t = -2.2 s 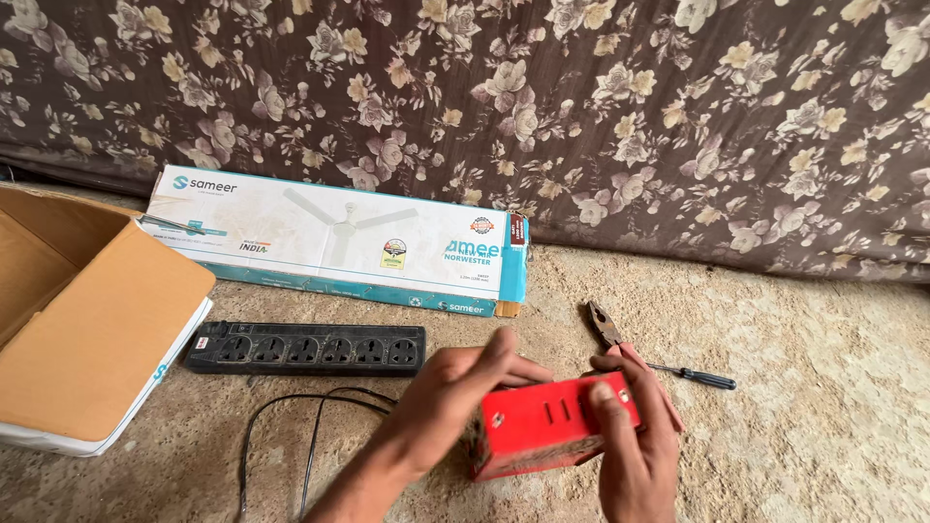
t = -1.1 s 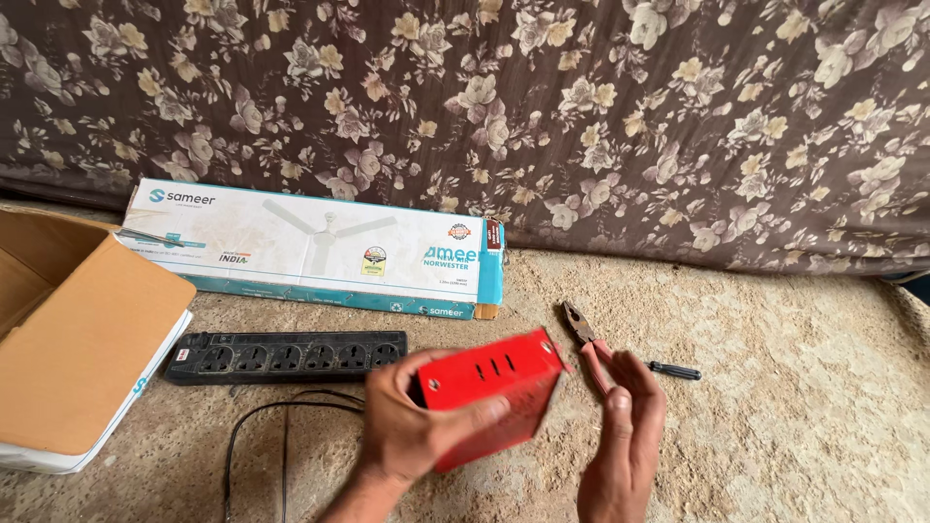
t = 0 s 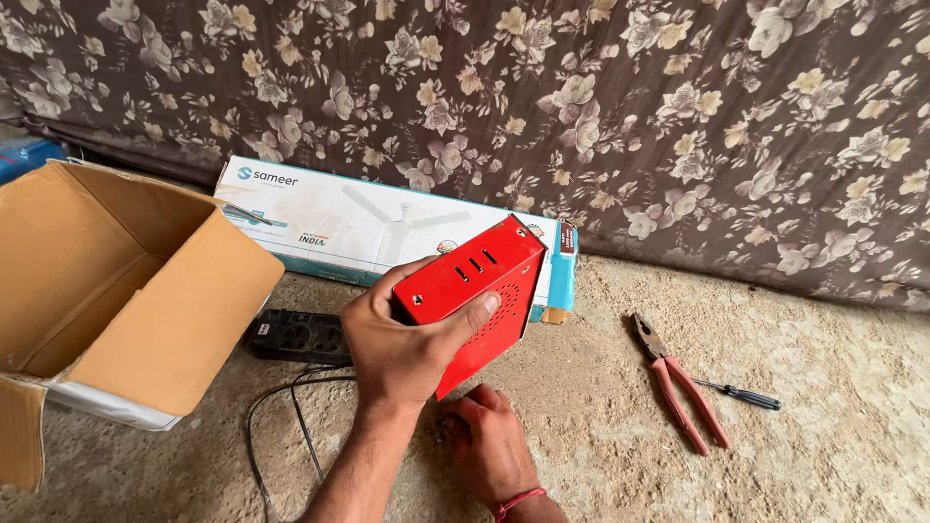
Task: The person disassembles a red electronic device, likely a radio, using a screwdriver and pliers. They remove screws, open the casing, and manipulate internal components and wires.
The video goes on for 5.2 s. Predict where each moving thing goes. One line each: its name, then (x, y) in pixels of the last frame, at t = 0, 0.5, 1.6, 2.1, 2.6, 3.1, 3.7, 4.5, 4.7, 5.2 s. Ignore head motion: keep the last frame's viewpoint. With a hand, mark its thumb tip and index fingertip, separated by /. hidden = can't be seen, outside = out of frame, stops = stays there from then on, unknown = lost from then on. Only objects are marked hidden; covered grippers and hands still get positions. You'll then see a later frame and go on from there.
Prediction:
red metal electronic device: (474, 302) (515, 320) (477, 291) (464, 283) (524, 311) (621, 399) (609, 422) (606, 416) (604, 417) (599, 423)
small metal screw: hidden hidden hidden hidden (573, 371) (724, 360) hidden hidden hidden hidden
left hand: (479, 298)/(459, 275) (522, 322)/(500, 290) (488, 295)/(462, 259) (469, 288)/(445, 257) (531, 315)/(511, 280) (628, 418)/(608, 375) (636, 449)/(621, 398) (639, 454)/(624, 397) (636, 450)/(621, 398) (631, 451)/(612, 422)
right hand: (454, 425)/(442, 412) (556, 393)/(548, 385) (538, 425)/(533, 403) (457, 433)/(448, 410) (577, 380)/(571, 378) (745, 370)/(742, 351) (603, 432)/(582, 412) (615, 429)/(574, 404) (606, 431)/(584, 410) (601, 414)/(578, 409)

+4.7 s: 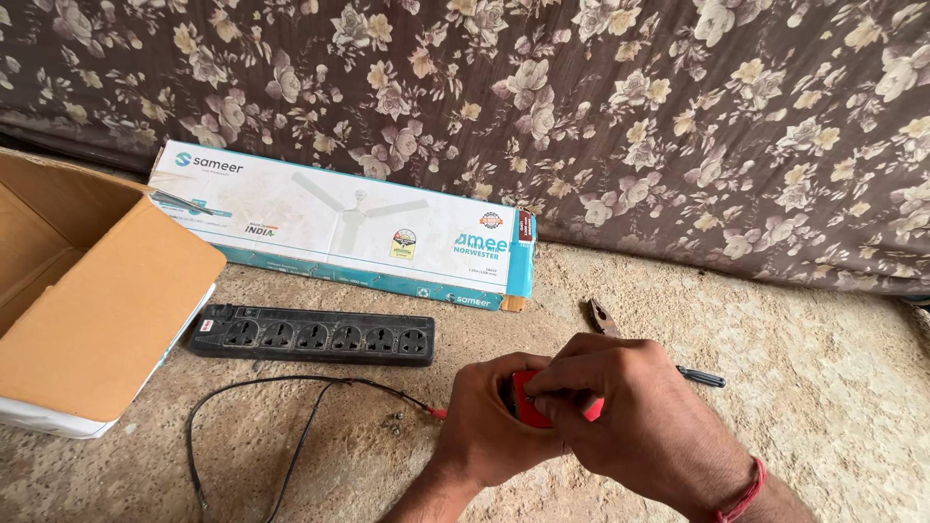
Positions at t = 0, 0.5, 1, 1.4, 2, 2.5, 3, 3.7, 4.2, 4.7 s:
red metal electronic device: (552, 401) (547, 408) (547, 414) stops
left hand: (582, 432)/(569, 382) (578, 433)/(560, 405) (578, 440)/(551, 410) (573, 414)/(547, 403) (571, 431)/(549, 411) (563, 428)/(555, 407) (576, 441)/(544, 417) (577, 441)/(541, 411) (576, 438)/(553, 397) (571, 427)/(561, 387)
right hand: (553, 415)/(532, 396) (548, 399)/(526, 395) (565, 401)/(518, 383) (558, 399)/(536, 404) (567, 401)/(540, 397) (539, 394)/(510, 375) (547, 404)/(522, 390) (554, 387)/(516, 383) (529, 415)/(523, 387) (503, 414)/(532, 390)

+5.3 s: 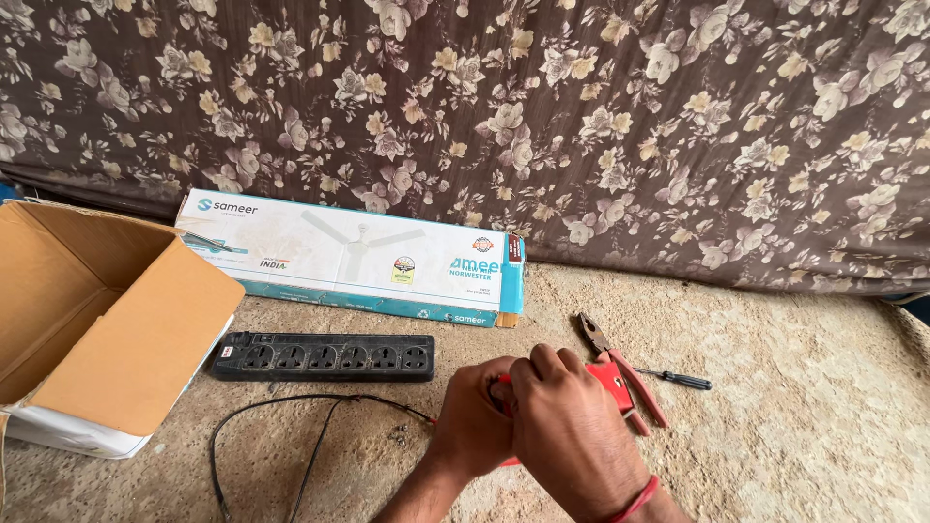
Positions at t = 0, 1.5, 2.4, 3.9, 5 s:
red metal electronic device: (559, 404) (535, 412) (559, 405) stops
left hand: (534, 403)/(523, 409) (548, 416)/(530, 404) (540, 409)/(522, 409) (518, 390)/(528, 398) (568, 432)/(549, 379)
right hand: (527, 401)/(525, 378) (519, 388)/(519, 386) (513, 408)/(518, 378) (511, 387)/(526, 380) (735, 333)/(706, 332)

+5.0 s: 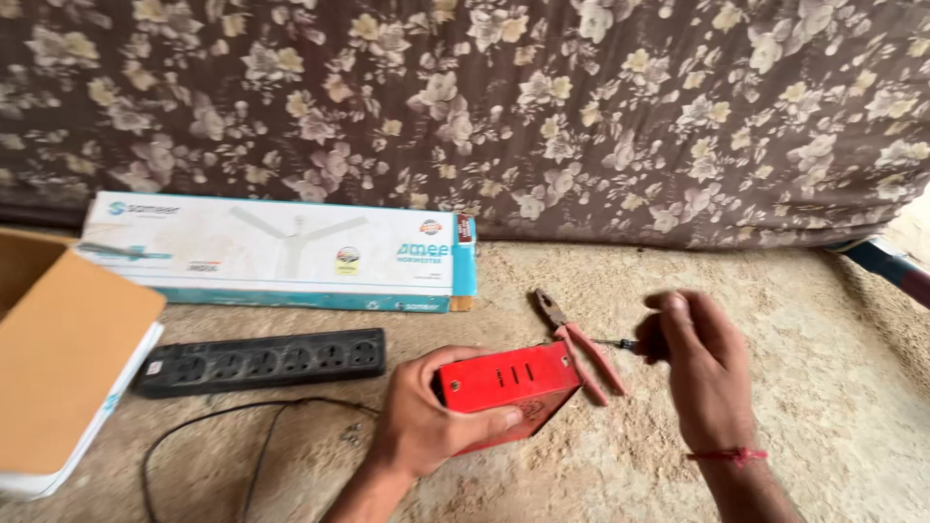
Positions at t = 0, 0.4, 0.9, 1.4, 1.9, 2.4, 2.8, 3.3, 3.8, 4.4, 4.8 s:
red metal electronic device: (509, 392) (507, 391) (503, 392) (509, 386) (496, 391) (486, 385) (485, 386) (483, 388) (498, 398) (499, 418) (497, 416)
black-handled screwdriver: (625, 344) (625, 344) (644, 349) (705, 293) (522, 320) (514, 327) (513, 325) (487, 322) (454, 333) (463, 323) (459, 316)
left hand: (512, 420)/(494, 366) (509, 420)/(492, 367) (503, 418)/(486, 363) (513, 417)/(494, 366) (514, 425)/(505, 380) (506, 412)/(499, 382) (506, 414)/(499, 381) (500, 410)/(487, 379) (496, 420)/(482, 385) (466, 309)/(466, 256) (478, 302)/(468, 276)
right hand: (673, 301)/(647, 302) (663, 349)/(665, 313) (654, 358)/(649, 350) (740, 279)/(716, 263) (513, 339)/(523, 295) (504, 343)/(516, 303) (501, 344)/(518, 309) (466, 362)/(464, 343) (450, 365)/(448, 360) (460, 361)/(459, 351) (452, 356)/(462, 341)

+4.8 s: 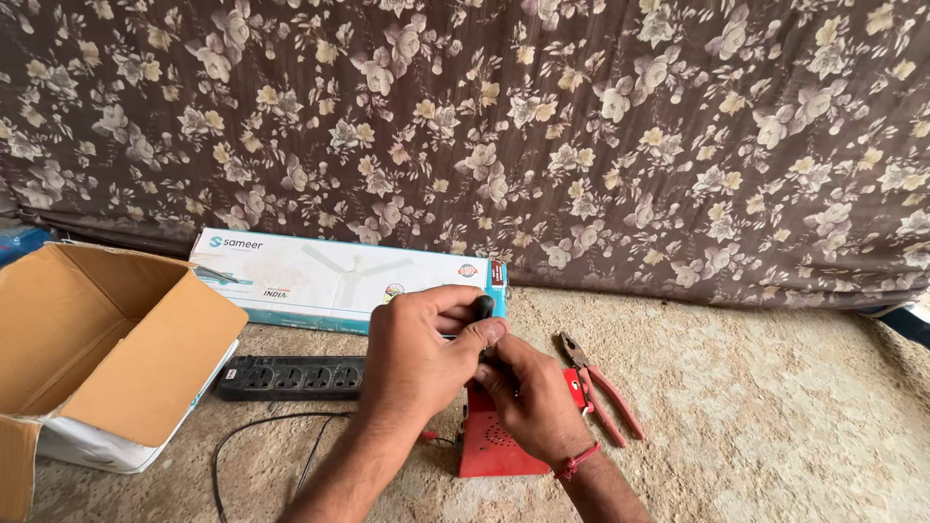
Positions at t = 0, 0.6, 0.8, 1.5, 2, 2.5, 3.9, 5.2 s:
black-handled screwdriver: (484, 337) (489, 328) hidden hidden hidden (491, 349) (483, 355) (478, 355)
left hand: (498, 324)/(492, 304) (512, 306)/(521, 286) (508, 264)/(512, 318) (508, 245)/(506, 321) (517, 255)/(504, 327) (498, 252)/(496, 320) (493, 254)/(468, 308) (494, 256)/(471, 315)
right hand: (477, 373)/(486, 360) (496, 386)/(482, 366) (493, 390)/(488, 368) (501, 386)/(495, 369) (482, 379)/(486, 371) (482, 377)/(487, 368) (474, 381)/(480, 366) (470, 379)/(483, 373)

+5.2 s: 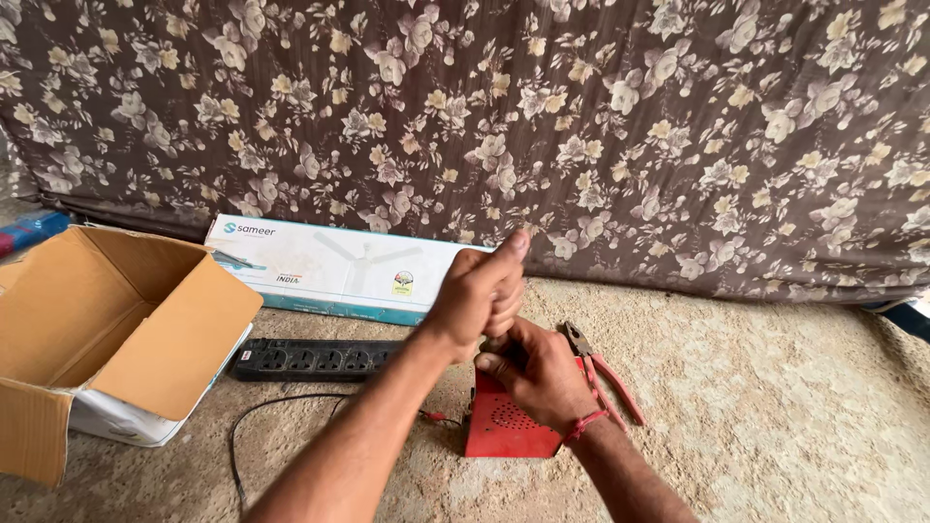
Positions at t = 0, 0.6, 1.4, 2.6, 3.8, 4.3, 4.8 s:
red metal electronic device: (517, 410) (514, 416) (516, 414) (522, 415) (538, 410) (532, 407) (530, 407)
black-handled screwdriver: (491, 337) (490, 339) (488, 341) (543, 318) (551, 320) (522, 338) (518, 337)
left hand: (511, 239)/(487, 297) (500, 245)/(510, 301) (503, 238)/(492, 294) (511, 429)/(496, 350) (521, 432)/(517, 373) stops
right hand: (481, 361)/(495, 356) (501, 367)/(496, 351) (482, 365)/(499, 364) (519, 352)/(570, 272) (533, 331)/(545, 323) (502, 345)/(527, 327) (495, 344)/(526, 324)

